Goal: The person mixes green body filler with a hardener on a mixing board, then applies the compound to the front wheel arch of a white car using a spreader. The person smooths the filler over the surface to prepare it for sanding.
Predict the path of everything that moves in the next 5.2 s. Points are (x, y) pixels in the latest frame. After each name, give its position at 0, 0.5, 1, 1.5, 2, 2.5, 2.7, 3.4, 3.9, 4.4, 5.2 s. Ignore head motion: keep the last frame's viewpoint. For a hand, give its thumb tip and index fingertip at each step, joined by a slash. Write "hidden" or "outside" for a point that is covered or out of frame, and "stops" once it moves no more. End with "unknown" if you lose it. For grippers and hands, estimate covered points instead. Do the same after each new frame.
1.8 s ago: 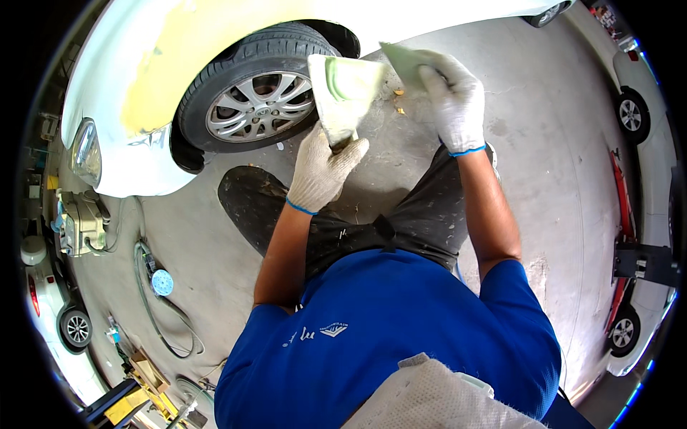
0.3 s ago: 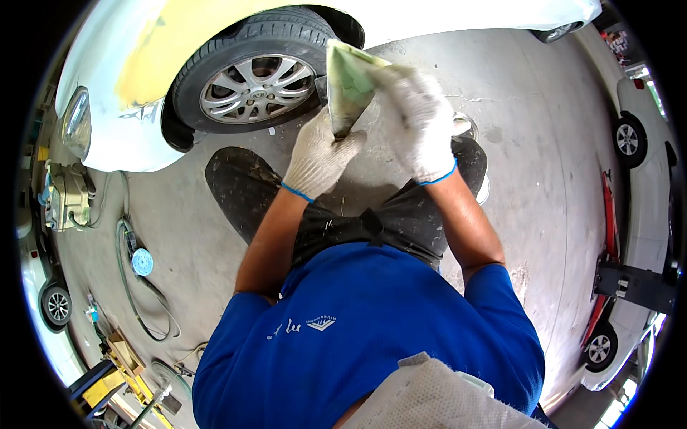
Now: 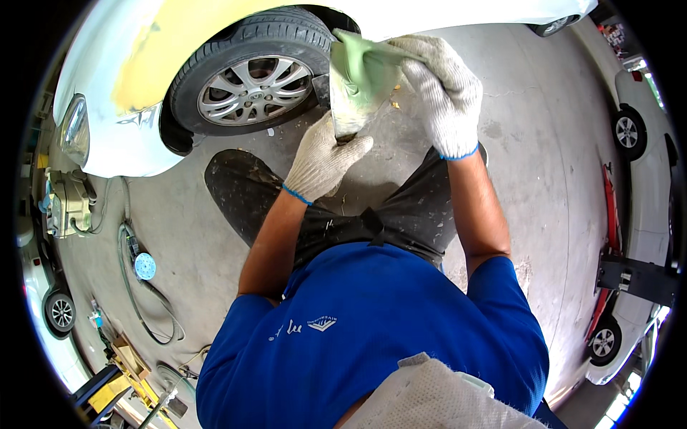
triangular putty knife: (354, 88) (343, 80) (332, 94) (346, 103) (345, 96) (334, 84) (344, 77) (335, 93) (346, 92) (352, 96) (349, 86)
rectangular metal filler spreader: (378, 51) (366, 126) (397, 75) (382, 84) (361, 70) (415, 65) (366, 123) (447, 68) (378, 78) (372, 64) (388, 99)
left hand: (367, 139)/(363, 118) (336, 109)/(323, 74) (340, 131)/(336, 106) (357, 143)/(351, 128) (361, 138)/(356, 118) (353, 135)/(349, 111) (339, 108)/(332, 85) (361, 135)/(353, 124) (363, 133)/(353, 114) (363, 140)/(360, 118) (338, 120)/(337, 81)
right hand: (408, 67)/(392, 50) (383, 84)/(375, 75) (435, 60)/(429, 49) (407, 81)/(393, 73) (388, 92)/(374, 75) (426, 66)/(421, 53) (391, 83)/(379, 75) (467, 60)/(461, 49) (401, 99)/(388, 80) (407, 87)/(390, 64) (410, 72)/(396, 63)

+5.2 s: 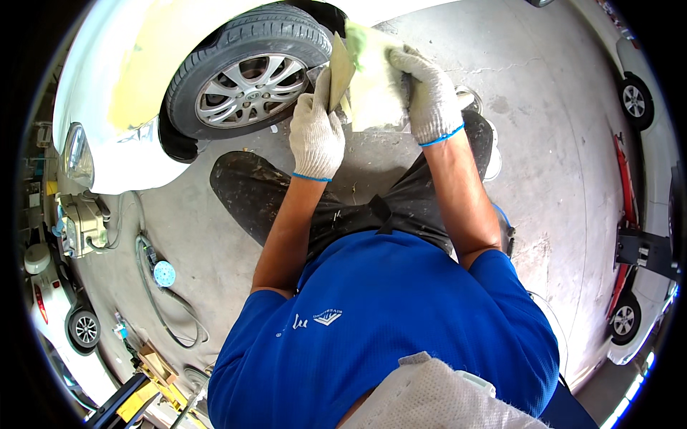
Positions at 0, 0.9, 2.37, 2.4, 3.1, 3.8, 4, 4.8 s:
triangular putty knife: (339, 75) (341, 79) (356, 87) (355, 86) (341, 85) (343, 78) (335, 82) (325, 69)
rectangular metal filler spreader: (378, 84) (375, 57) (399, 35) (387, 34) (351, 61) (364, 119) (374, 80) (357, 105)
left hand: (333, 110)/(325, 72) (361, 123)/(353, 102) (359, 128)/(352, 118) (361, 130)/(353, 119) (357, 125)/(350, 104) (330, 99)/(316, 74) (328, 123)/(320, 90) (329, 110)/(312, 75)
right hand: (396, 53)/(381, 45) (387, 73)/(373, 57) (422, 37)/(411, 29) (412, 43)/(399, 35) (376, 75)/(359, 63) (377, 70)/(363, 61) (397, 52)/(383, 41) (378, 70)/(368, 60)

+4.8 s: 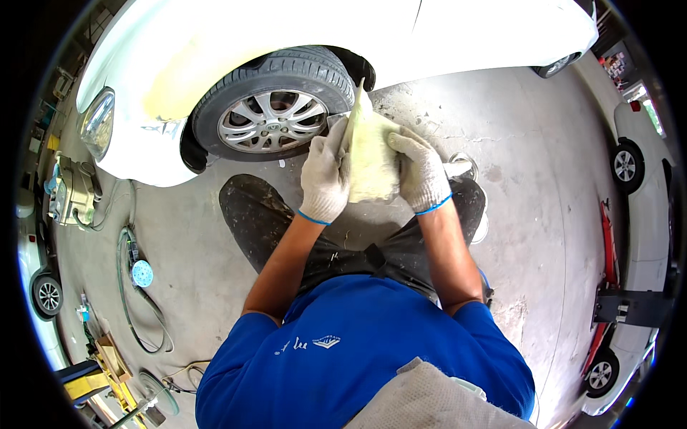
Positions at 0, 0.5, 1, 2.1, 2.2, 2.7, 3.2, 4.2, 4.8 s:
triangular putty knife: (354, 120) (245, 182) (229, 195) (223, 199) (223, 199) (221, 201) (243, 160) (315, 144) (326, 154)
rectangular metal filler spreader: (376, 159) (360, 55) (321, 38) (362, 34) (370, 33) (377, 44) (390, 82) (340, 10) outside
left hand: (349, 158)/(342, 124) (268, 208)/(261, 200) (252, 211)/(246, 215) (248, 213)/(242, 217) (246, 214)/(240, 218) (246, 214)/(239, 219) (275, 178)/(269, 182) (310, 173)/(308, 150) (314, 183)/(318, 161)
right hand: (400, 132)/(392, 121) (378, 54)/(372, 45) (342, 47)/(330, 35) (377, 50)/(373, 31) (378, 48)/(376, 28) (381, 56)/(387, 36) (402, 89)/(404, 75) (358, 27)/(348, 10) (297, 27)/(284, 9)

